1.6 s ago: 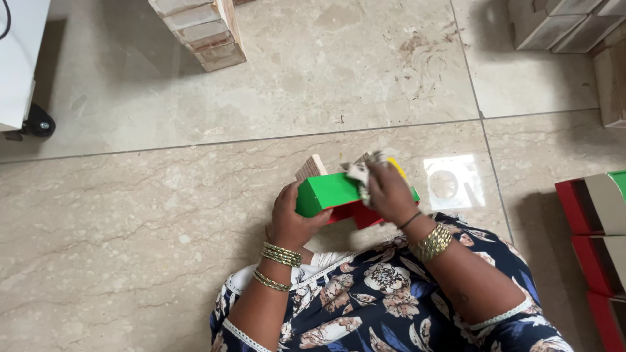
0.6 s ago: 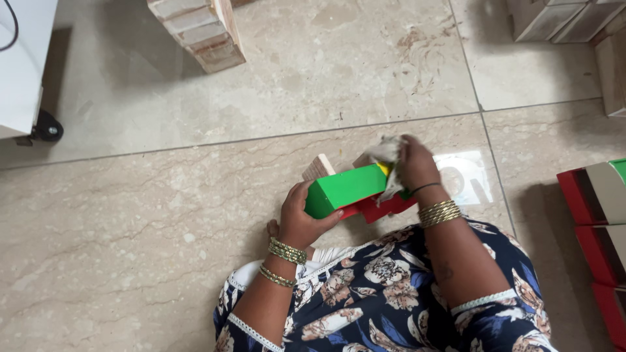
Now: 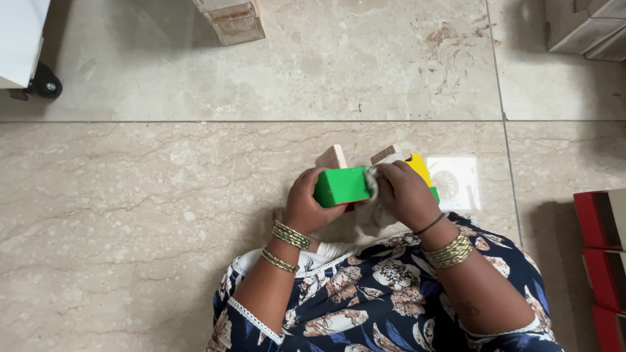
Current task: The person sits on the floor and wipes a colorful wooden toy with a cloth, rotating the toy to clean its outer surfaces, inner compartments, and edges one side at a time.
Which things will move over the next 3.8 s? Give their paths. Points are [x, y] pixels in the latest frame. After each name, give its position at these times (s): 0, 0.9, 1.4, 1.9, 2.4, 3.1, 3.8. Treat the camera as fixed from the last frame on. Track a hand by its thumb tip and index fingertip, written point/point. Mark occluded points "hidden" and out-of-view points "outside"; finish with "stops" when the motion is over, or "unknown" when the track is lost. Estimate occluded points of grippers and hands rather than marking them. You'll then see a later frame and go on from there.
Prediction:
colorful wooden toy truck: [366, 186] [373, 184] [375, 184] [379, 191] [386, 201] [378, 200] [373, 195]
off-white cleaning cloth: [374, 200] [474, 153] [412, 160] [390, 157] [425, 159] [412, 175] [371, 179]
left hand: [347, 201]/[332, 174] [350, 195]/[330, 167] [345, 193]/[328, 167] [346, 208]/[341, 178] [355, 221]/[347, 189] [350, 210]/[344, 182] [347, 207]/[343, 181]
right hand: [385, 184]/[383, 174] [524, 128]/[531, 127] [411, 159]/[416, 147] [390, 156]/[392, 140] [416, 153]/[417, 141] [436, 156]/[428, 142] [369, 178]/[369, 167]

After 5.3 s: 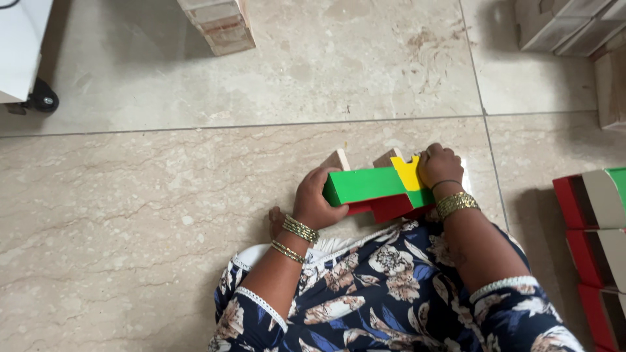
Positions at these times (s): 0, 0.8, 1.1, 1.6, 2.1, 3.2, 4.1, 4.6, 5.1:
colorful wooden toy truck: [379, 186] [356, 182] [353, 181] [345, 181] [353, 180] [348, 167] [353, 181] [355, 184] [362, 178]
off-white cleaning cloth: [422, 156] [428, 143] [401, 140] [383, 156] hidden [345, 172] [330, 185] [330, 199] [353, 196]
left hand: [343, 200]/[338, 173] [310, 178]/[299, 168] [319, 182]/[299, 159] [307, 180]/[291, 162] [315, 176]/[297, 160] [325, 177]/[300, 155] [319, 183]/[298, 162] [321, 182]/[297, 157] [338, 187]/[308, 157]
right hand: [421, 152]/[428, 151] [424, 139]/[424, 139] [403, 135]/[403, 135] [384, 169]/[380, 151] [395, 184]/[402, 193] [356, 182]/[359, 161] [338, 196]/[332, 182] [335, 211]/[326, 201] [355, 206]/[351, 198]

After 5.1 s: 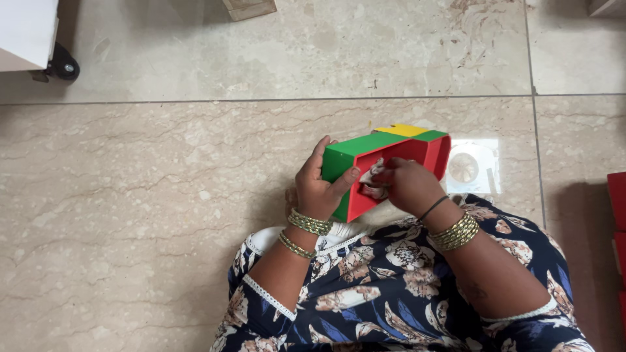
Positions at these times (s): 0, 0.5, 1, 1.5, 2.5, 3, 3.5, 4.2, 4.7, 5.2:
colorful wooden toy truck: [385, 161] [388, 162] [386, 161] [378, 161] [395, 152] [369, 168] [357, 167] [360, 160] [350, 160] [346, 152]
off-white cleaning cloth: [374, 178] [367, 191] [360, 204] [353, 218] [427, 157] [402, 164] [381, 165] [384, 174] [378, 169] [371, 165]
left hand: [358, 170]/[329, 136] [378, 195]/[349, 150] [375, 192]/[345, 150] [363, 187]/[331, 145] [361, 224]/[323, 140] [344, 206]/[298, 136] [328, 171]/[295, 125] [333, 177]/[303, 119] [332, 179]/[292, 119] [317, 164]/[286, 116]
right hand: [375, 189]/[371, 180] [365, 197]/[360, 188] [363, 202]/[360, 195] [361, 227]/[352, 200] [434, 125]/[414, 123] [396, 167]/[378, 156] [363, 183]/[353, 169] [391, 180]/[396, 175] [365, 192]/[349, 178] [387, 176]/[373, 160]

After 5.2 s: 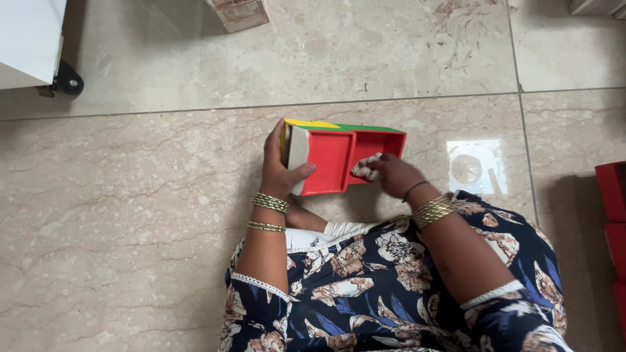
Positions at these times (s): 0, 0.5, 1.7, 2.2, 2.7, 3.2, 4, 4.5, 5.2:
colorful wooden toy truck: [340, 154] [338, 154] [348, 158] [341, 159] [346, 153] [344, 147] [347, 151] [372, 170] [331, 126]
off-white cleaning cloth: [368, 167] [417, 144] [381, 161] [388, 149] [401, 144] [369, 147] [409, 182] [369, 112] [412, 170]
left hand: [313, 166]/[282, 122] [309, 162]/[278, 122] [329, 173]/[287, 125] [333, 169]/[289, 125] [335, 155]/[296, 128] [312, 138]/[299, 126] [332, 134]/[320, 119] [362, 144]/[354, 129] [300, 117]/[294, 116]
right hand: [384, 177]/[369, 162] [422, 177]/[415, 167] [379, 186]/[372, 166] [404, 141]/[399, 127] [390, 181]/[399, 145] [367, 185]/[361, 174] [424, 186]/[413, 175] [371, 102]/[367, 86] [432, 145]/[430, 135]

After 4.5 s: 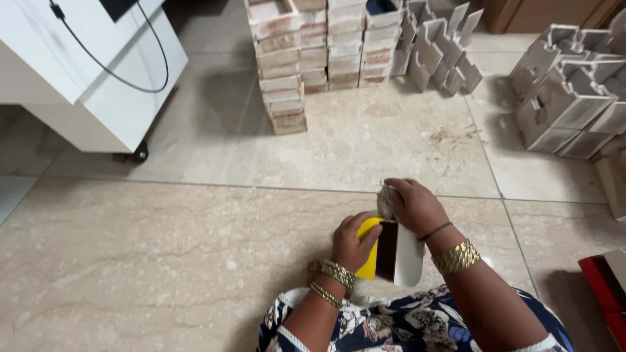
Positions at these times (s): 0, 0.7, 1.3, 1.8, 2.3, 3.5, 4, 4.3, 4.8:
colorful wooden toy truck: [388, 251] [347, 213] [376, 231] [384, 243] [384, 214] [375, 219] [376, 236] [371, 235] [338, 235]
off-white cleaning cloth: [386, 200] [423, 255] [391, 227] [402, 225] [400, 232] [377, 241] [477, 211] [442, 230] [393, 255]
left hand: [379, 228]/[372, 214] [322, 202]/[315, 202] [367, 250]/[367, 228] [387, 280]/[369, 222] [381, 244]/[358, 215] [365, 235]/[340, 226] [352, 237]/[341, 223] [348, 236]/[337, 223] [304, 220]/[312, 205]
right hand: [389, 192]/[385, 181] [439, 233]/[437, 225] [385, 198]/[384, 185] [407, 179]/[402, 177] [391, 248]/[394, 243] [373, 248]/[373, 225] [494, 216]/[491, 209] unknown

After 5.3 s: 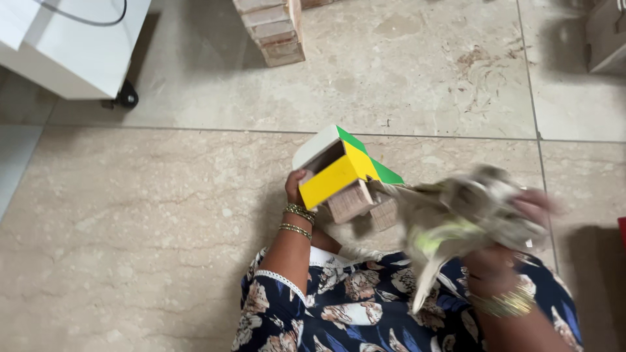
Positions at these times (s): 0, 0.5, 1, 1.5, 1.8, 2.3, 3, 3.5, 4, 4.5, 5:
colorful wooden toy truck: [346, 178] [357, 170] [365, 179] [359, 187] [364, 183] [360, 183] [368, 183] [375, 168] [404, 164] [389, 178] [359, 177]
off-white cleaning cloth: [465, 217] [443, 242] [477, 171] [398, 191] [432, 181] [389, 151] [440, 165] [437, 169] [455, 167] [478, 164] [505, 161]
left hand: [300, 162]/[308, 164] [312, 156]/[322, 152] [321, 166]/[324, 172] [327, 170]/[331, 173] [324, 164]/[329, 166] [328, 160]/[333, 143] [333, 170]/[337, 144] [329, 162]/[323, 144] [401, 207]/[390, 165] [390, 215]/[391, 194] [338, 178]/[328, 161]
right hand: [462, 204]/[467, 191] [474, 216]/[463, 207] [497, 166]/[479, 148] [393, 196]/[386, 192] [420, 179]/[420, 183] [382, 161]/[375, 152] [425, 176]/[423, 164] [429, 161]/[433, 159] [426, 159]/[426, 148] [408, 167]/[408, 153] [545, 141]/[512, 132]

